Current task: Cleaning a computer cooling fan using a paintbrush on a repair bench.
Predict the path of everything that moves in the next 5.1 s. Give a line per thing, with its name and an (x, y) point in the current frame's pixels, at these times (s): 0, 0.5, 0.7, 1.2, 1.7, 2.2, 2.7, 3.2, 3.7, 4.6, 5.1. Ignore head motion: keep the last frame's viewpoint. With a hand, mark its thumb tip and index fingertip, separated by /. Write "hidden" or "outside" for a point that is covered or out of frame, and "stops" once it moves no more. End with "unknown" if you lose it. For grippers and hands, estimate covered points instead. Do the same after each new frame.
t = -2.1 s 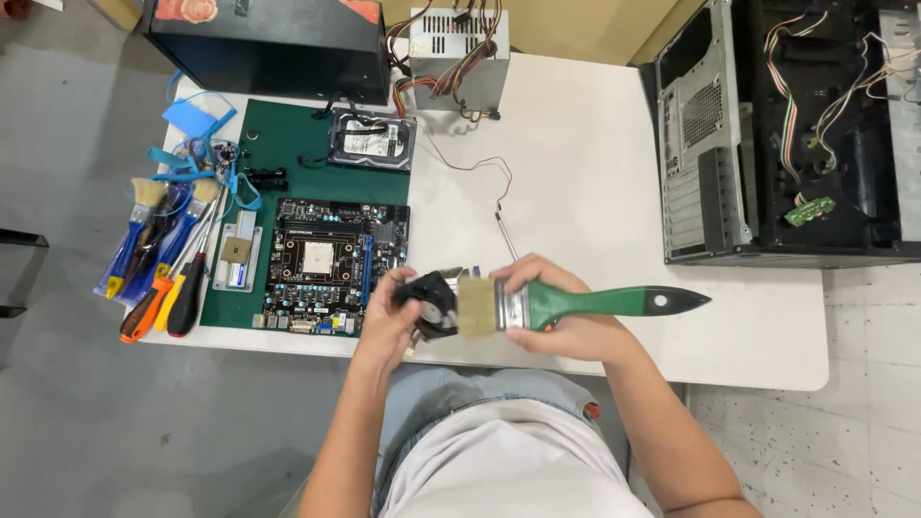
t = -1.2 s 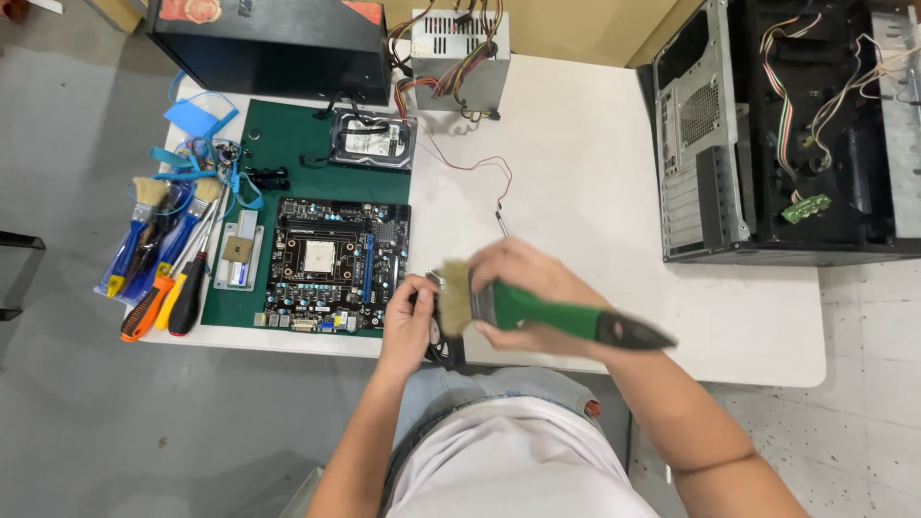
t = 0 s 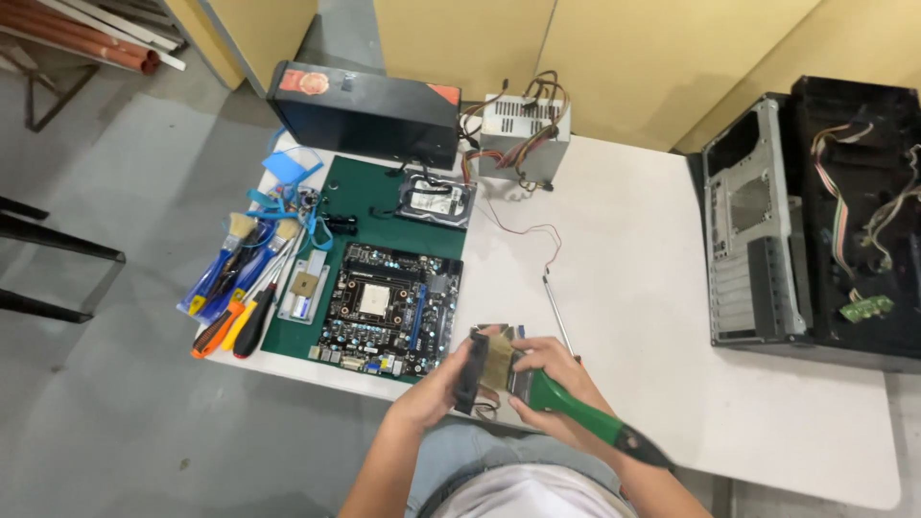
green-handled paintbrush: (558, 400) (567, 394) (565, 385) (560, 370) (553, 363) (552, 347) (557, 358) (561, 358) (541, 381) (551, 365) (550, 357)
black cooling fan: (471, 373) (473, 368) (475, 370) (470, 352) (465, 347) (461, 343) (465, 343) (471, 342) (461, 340) (455, 331) (449, 333)
left hand: (467, 344)/(501, 330) (459, 358)/(501, 328) (470, 363)/(506, 332) (460, 340)/(502, 309) (457, 330)/(493, 308) (435, 313)/(493, 301) (439, 310)/(500, 302) (450, 312)/(502, 305) (455, 309)/(497, 300) (422, 298)/(473, 274) (402, 317)/(464, 292)
right hand: (511, 398)/(514, 373) (506, 396)/(532, 366) (504, 394)/(521, 364) (498, 369)/(521, 347) (485, 365)/(510, 341) (483, 368)/(510, 338) (493, 361)/(513, 337) (502, 349)/(523, 335) (483, 371)/(502, 353) (486, 366)/(505, 341) (488, 348)/(514, 328)

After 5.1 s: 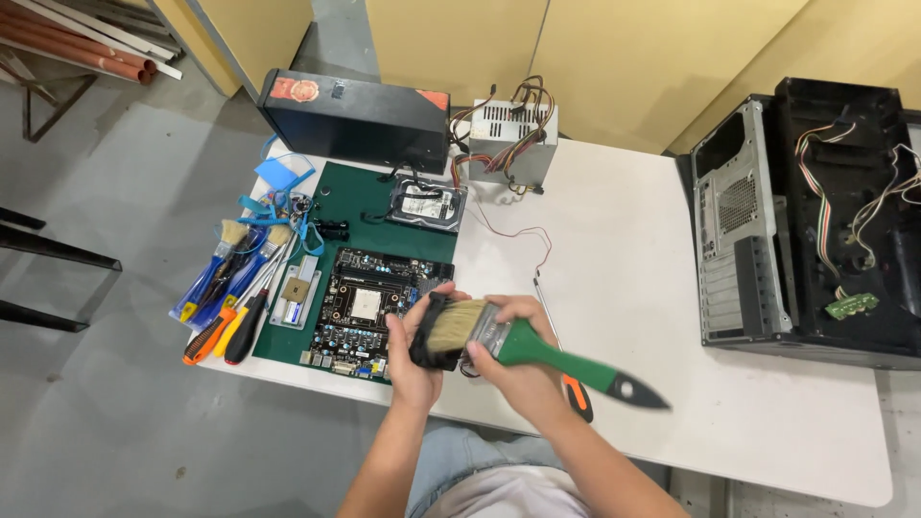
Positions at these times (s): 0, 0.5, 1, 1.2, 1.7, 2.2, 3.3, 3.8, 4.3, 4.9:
green-handled paintbrush: (535, 353) (520, 368) (510, 388) (513, 376) (524, 378) (528, 351) (525, 377) (519, 366) (522, 367) (531, 337)
black cooling fan: (436, 331) (431, 327) (432, 324) (435, 329) (427, 327) (432, 321) (443, 311) (439, 305) (433, 305) (430, 310)
left hand: (389, 315)/(451, 289) (384, 313)/(452, 292) (385, 296)/(462, 287) (390, 290)/(464, 288) (379, 285)/(451, 283) (386, 296)/(455, 284) (390, 287)/(462, 273) (386, 281)/(462, 265) (378, 282)/(445, 263) (370, 288)/(442, 267)
right hand: (475, 345)/(499, 325) (454, 356)/(478, 336) (450, 380)/(454, 367) (457, 369)/(455, 362) (478, 375)/(478, 339) (461, 344)/(486, 318) (451, 383)/(478, 347) (442, 360)/(481, 331) (446, 373)/(470, 334) (469, 329)/(493, 303)

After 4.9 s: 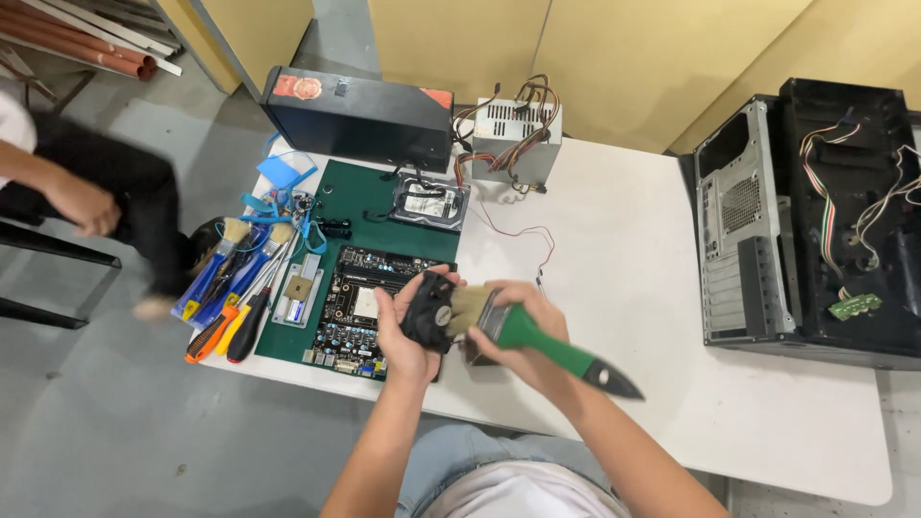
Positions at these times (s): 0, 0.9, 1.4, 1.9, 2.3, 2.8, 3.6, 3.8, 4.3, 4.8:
green-handled paintbrush: (535, 338) (518, 329) (522, 327) (516, 341) (522, 344) (510, 394) (530, 407) (536, 396) stops
black cooling fan: (433, 311) (431, 313) (434, 318) (438, 329) (434, 325) (430, 328) (447, 337) (453, 331) (459, 325) (467, 330)
left hand: (373, 289)/(446, 267) (371, 294)/(445, 273) (377, 298)/(449, 279) (387, 310)/(457, 292) (377, 305)/(452, 286) (372, 303)/(445, 287) (402, 303)/(468, 300) (411, 297)/(474, 295) (418, 291)/(483, 290) (423, 296)/(491, 295)
right hand: (472, 330)/(497, 305) (455, 339)/(477, 303) (466, 336)/(485, 305) (466, 343)/(484, 317) (464, 352)/(485, 324) (467, 383)/(471, 365) (481, 374)/(471, 354) (495, 361)/(482, 329) (501, 355)/(492, 351) (499, 369)/(495, 366)

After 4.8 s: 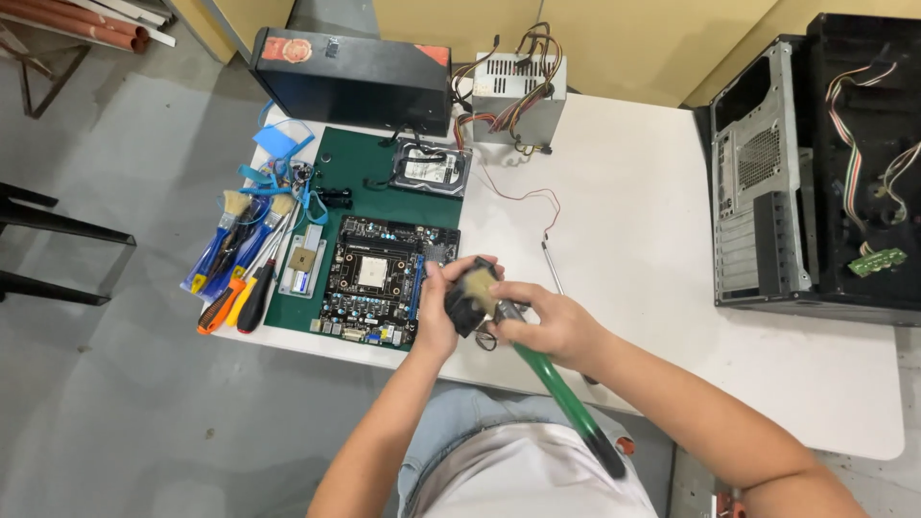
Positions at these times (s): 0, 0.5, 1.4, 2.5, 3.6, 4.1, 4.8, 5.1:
green-handled paintbrush: (540, 363) (541, 370) (541, 357) (523, 327) (540, 299) (535, 296) (557, 273) (553, 300)
black cooling fan: (471, 296) (474, 297) (453, 291) (445, 298) (418, 291) (466, 298) (444, 290) (446, 288)
left hand: (425, 263)/(495, 261) (432, 261)/(502, 263) (407, 260)/(474, 254) (389, 270)/(459, 258) (371, 280)/(412, 246) (474, 306)/(445, 252) (430, 290)/(425, 279) (436, 288)/(430, 278)
right hand: (504, 335)/(500, 332) (509, 335)/(508, 333) (503, 341)/(504, 328) (467, 317)/(490, 298) (489, 332)/(504, 310) (514, 316)/(508, 302) (524, 285)/(535, 278) (493, 312)/(526, 287)

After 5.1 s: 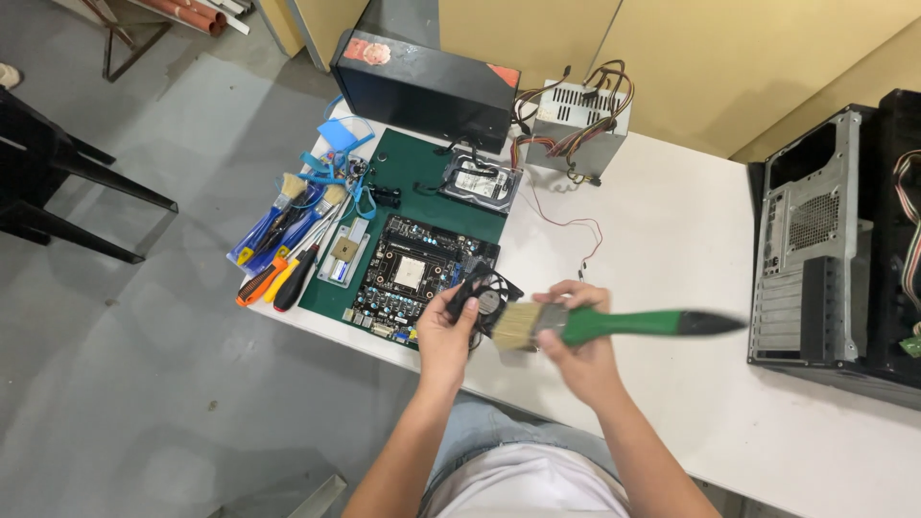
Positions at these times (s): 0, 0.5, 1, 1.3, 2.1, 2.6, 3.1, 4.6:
green-handled paintbrush: (597, 325) (560, 339) (562, 344) (555, 350) (560, 345) (578, 350) (579, 323) (568, 329)
black cooling fan: (485, 298) (488, 290) (491, 281) (490, 282) (488, 281) (499, 287) (493, 278) (503, 267)
left hand: (475, 297)/(470, 286) (486, 296)/(479, 286) (483, 282)/(476, 273) (483, 286)/(476, 280) (479, 283)/(475, 277) (492, 289)/(487, 286) (495, 284)/(487, 279) (490, 290)/(493, 254)
right hand: (535, 328)/(571, 308) (505, 324)/(535, 315) (508, 330)/(540, 321) (496, 338)/(527, 325) (495, 339)/(531, 319) (524, 327)/(555, 318) (528, 310)/(556, 296) (495, 314)/(533, 298)

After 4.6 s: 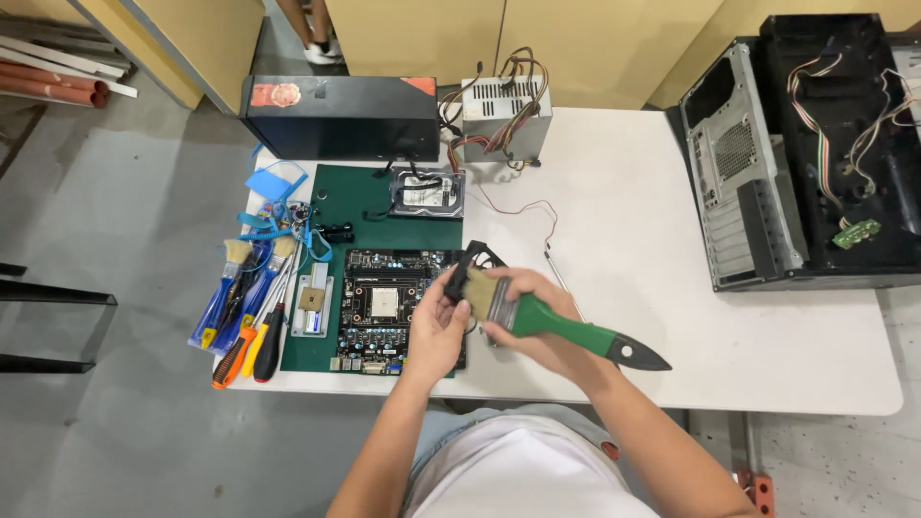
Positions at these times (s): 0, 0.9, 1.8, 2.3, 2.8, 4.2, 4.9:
green-handled paintbrush: (553, 322) (542, 302) (525, 300) (531, 304) (522, 330) (508, 343) (528, 384)
black cooling fan: (473, 276) (471, 281) (441, 288) (445, 282) (444, 291) (429, 304) (470, 311)
left hand: (468, 302)/(460, 267) (467, 311)/(459, 274) (439, 316)/(431, 274) (442, 320)/(441, 269) (434, 322)/(439, 278) (371, 283)/(454, 274) (425, 278)/(499, 281)
right hand: (481, 328)/(512, 303) (481, 299)/(509, 277) (486, 304)/(484, 297) (492, 307)/(490, 302) (482, 338)/(480, 335) (471, 346)/(465, 341) (502, 378)/(501, 370)

